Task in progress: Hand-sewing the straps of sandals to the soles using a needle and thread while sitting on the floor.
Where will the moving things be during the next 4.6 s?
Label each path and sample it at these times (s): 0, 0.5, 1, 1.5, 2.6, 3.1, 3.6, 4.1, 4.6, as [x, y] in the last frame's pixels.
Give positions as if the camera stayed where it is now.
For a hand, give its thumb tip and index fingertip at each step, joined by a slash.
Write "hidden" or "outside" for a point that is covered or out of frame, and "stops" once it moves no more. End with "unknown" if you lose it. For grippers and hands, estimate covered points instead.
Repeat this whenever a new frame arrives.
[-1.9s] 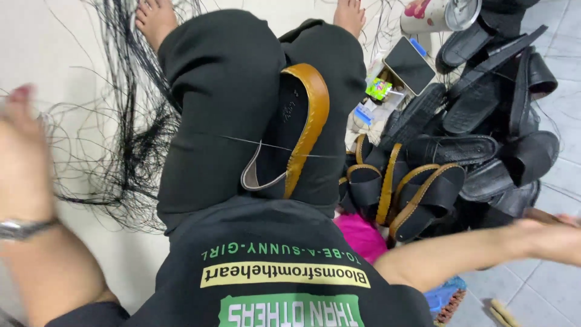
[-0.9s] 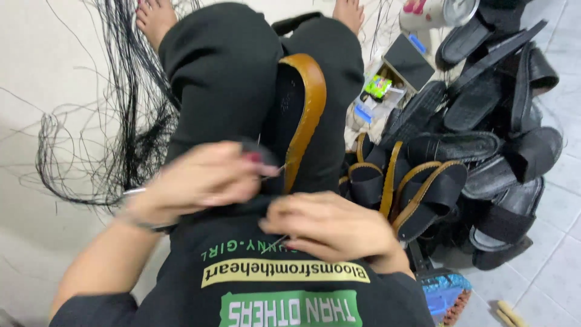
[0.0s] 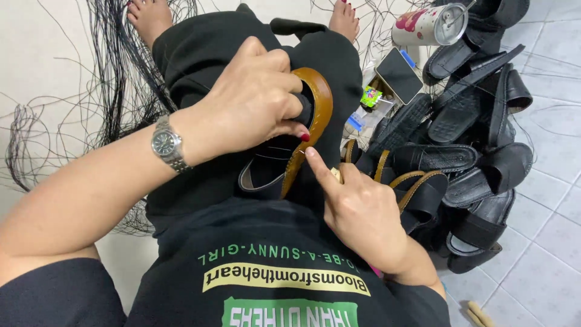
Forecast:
black sandal with tan sole: [294, 136] [301, 128] [301, 128] [301, 127] [306, 127] stops
wooden-handled sewing awl: [334, 174] [325, 167] [321, 159] [347, 187] [308, 194] [452, 167] [335, 168] [329, 234] [359, 168]
black sewing thread: [271, 156] [281, 173] [288, 159] [311, 167] [287, 168] [279, 136] [301, 148] [302, 199] [294, 158]
left hand: [305, 132]/[284, 118] [271, 163]/[255, 163] [272, 168]/[279, 158] [286, 163]/[287, 141] [263, 175]/[267, 162] [214, 127]/[220, 114] [288, 121]/[294, 135] [197, 125]/[210, 138] [284, 161]/[281, 153]
right hand: [333, 185]/[313, 146] [305, 182]/[300, 157] [315, 163]/[314, 148] [329, 186]/[321, 169] [299, 167]/[290, 150] [429, 153]/[445, 142] [305, 154]/[305, 162] [328, 226]/[308, 224] [356, 180]/[352, 147]

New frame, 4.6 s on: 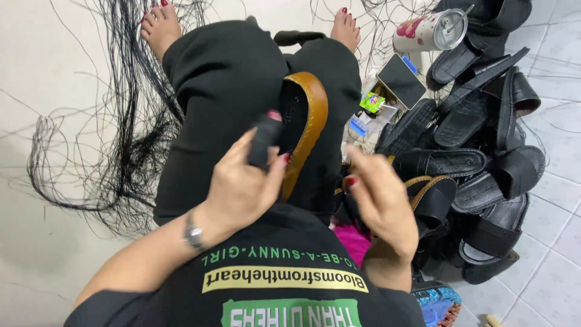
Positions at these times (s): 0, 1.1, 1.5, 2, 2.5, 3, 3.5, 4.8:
black sandal with tan sole: [298, 134] [298, 134] [285, 141] [286, 144] [298, 132] [298, 132] [301, 133] [298, 129]
wooden-handled sewing awl: [356, 171] [336, 162] [333, 173] [319, 163] [322, 156] [339, 172] [342, 172] [524, 195]
black sewing thread: [290, 163] [254, 155] [267, 156] [267, 156] [282, 173] [293, 160] [304, 164] [264, 141]
left hand: [280, 167]/[277, 159] [60, 75]/[65, 76] [296, 131]/[277, 120] [300, 133]/[271, 117] [264, 186]/[271, 176] [274, 178]/[275, 178] [291, 156]/[290, 121] unknown
right hand: [354, 183]/[347, 151] [331, 170]/[307, 146] [336, 187]/[311, 146] [314, 174]/[300, 149] [319, 166]/[318, 144] [341, 184]/[314, 156] [310, 181]/[314, 179] [569, 189]/[573, 187]

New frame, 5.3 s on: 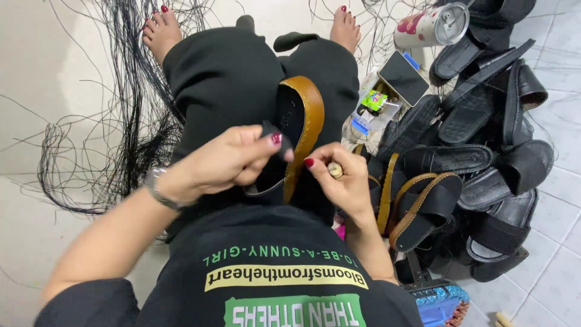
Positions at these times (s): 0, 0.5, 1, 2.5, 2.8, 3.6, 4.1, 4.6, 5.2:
wooden-handled sewing awl: [335, 170] [332, 197] [340, 159] [320, 157] [316, 156] [343, 175] [351, 176] [535, 192] [335, 168]
black sewing thread: [298, 160] [291, 169] [253, 142] [274, 141] [285, 144] [303, 162] [285, 155] [262, 132] [298, 157]
left hand: [279, 142]/[261, 163] [279, 128]/[284, 146] [35, 57]/[47, 58] [258, 163]/[247, 165] [277, 156]/[276, 150] [286, 156]/[288, 120] [266, 177]/[263, 170] [19, 80]/outside [286, 146]/[253, 159]
right hand: [304, 162]/[308, 160] [298, 188]/[296, 188] [333, 172]/[315, 145] [318, 165]/[318, 145] [316, 161]/[311, 149] [312, 187]/[316, 187] [331, 177]/[319, 173] outside [305, 158]/[307, 162]

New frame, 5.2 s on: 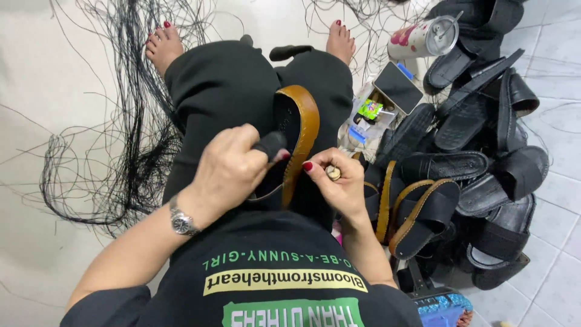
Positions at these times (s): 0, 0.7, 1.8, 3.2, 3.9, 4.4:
black sandal with tan sole: [294, 145] [292, 134] [291, 139] [299, 119] [294, 132] [294, 132]
wooden-handled sewing awl: [332, 173] [317, 165] [337, 164] [318, 172] stops
black sewing thread: [296, 162] hidden [246, 144] hidden [240, 152] [240, 152]
left hand: [285, 151]/[253, 164] [299, 184]/[278, 179] [94, 75]/[43, 55] [300, 178]/[280, 154] [290, 252]/[289, 213] [301, 246]/[303, 165]
right hand: [304, 164]/[306, 167] [300, 137]/[322, 93] [329, 170]/[311, 144] [326, 184]/[325, 157] [309, 210]/[313, 203] [278, 204]/[277, 200]

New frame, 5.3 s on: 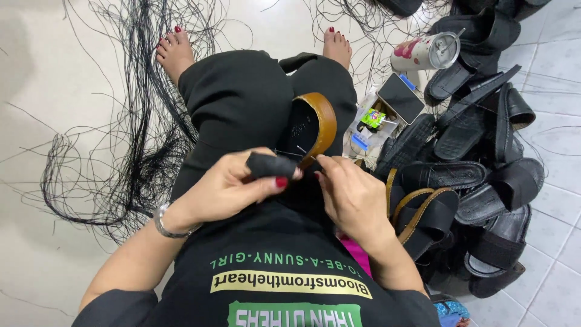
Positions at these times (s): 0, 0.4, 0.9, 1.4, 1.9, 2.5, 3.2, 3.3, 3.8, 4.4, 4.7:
black sandal with tan sole: [309, 136] [309, 136] [311, 139] [312, 137] [320, 139] [325, 134] [325, 134] [325, 134] [325, 134] [309, 142] [308, 140]
wooden-handled sewing awl: [323, 165] [336, 176] [356, 190] [347, 185] [363, 180] [523, 228] [342, 169] [341, 173] [343, 173] [351, 171] [346, 174]
black sewing thread: [292, 156] [302, 161] [316, 169] [311, 170] [305, 164] [280, 137] [310, 149] [311, 153] [250, 134] [293, 151] [293, 151]
left hand: [282, 181]/[293, 174] [281, 177]/[295, 169] [295, 162]/[296, 142] [294, 156]/[295, 129] [287, 170]/[284, 164] [111, 80]/[104, 81] [304, 120]/[305, 138] [303, 119]/[302, 137] [43, 97]/[47, 79] [293, 166]/[277, 131] [299, 162]/[292, 126]
right hand: [318, 169]/[318, 155] [339, 192]/[327, 163] [325, 188]/[327, 184] [314, 180]/[319, 181] [342, 178]/[338, 180] [569, 229]/outside [311, 157]/[314, 166] [315, 164]/[314, 170] [342, 185]/[334, 158] [341, 174]/[327, 147] [339, 180]/[330, 144]

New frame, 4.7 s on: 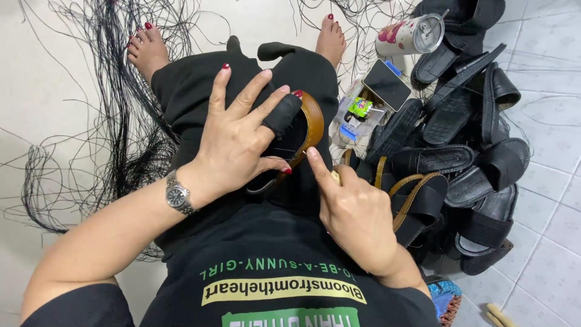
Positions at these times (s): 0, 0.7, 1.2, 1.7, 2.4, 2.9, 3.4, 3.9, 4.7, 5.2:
black sandal with tan sole: [292, 144] [290, 148] [300, 133] [307, 142] [305, 142] [287, 146] [287, 146] [287, 146] [287, 146] [294, 142]
wooden-handled sewing awl: [334, 176] [322, 175] [324, 159] [375, 206] [360, 170] [435, 182] [331, 186] [333, 165] [340, 167] [335, 168]
black sewing thread: [281, 152] [281, 152] [286, 152] [331, 177] [320, 168] [249, 136] [285, 157] [298, 148] [263, 152] [279, 152]
left hand: [285, 164]/[276, 127] [279, 168]/[265, 136] [271, 187]/[283, 172] [292, 169]/[279, 169] [291, 167]/[288, 158] [117, 76]/[85, 75] [262, 167]/[234, 172] [289, 117]/[282, 137] [218, 142]/[182, 88] [290, 160]/[264, 141]
right hand: [326, 183]/[316, 146] [314, 185]/[301, 156] [320, 172]/[315, 153] [376, 214]/[364, 177] [337, 177]/[336, 179] [487, 191]/[486, 177] [308, 172]/[313, 161] [301, 158]/[302, 162] [332, 176]/[314, 147] [334, 184]/[317, 141]

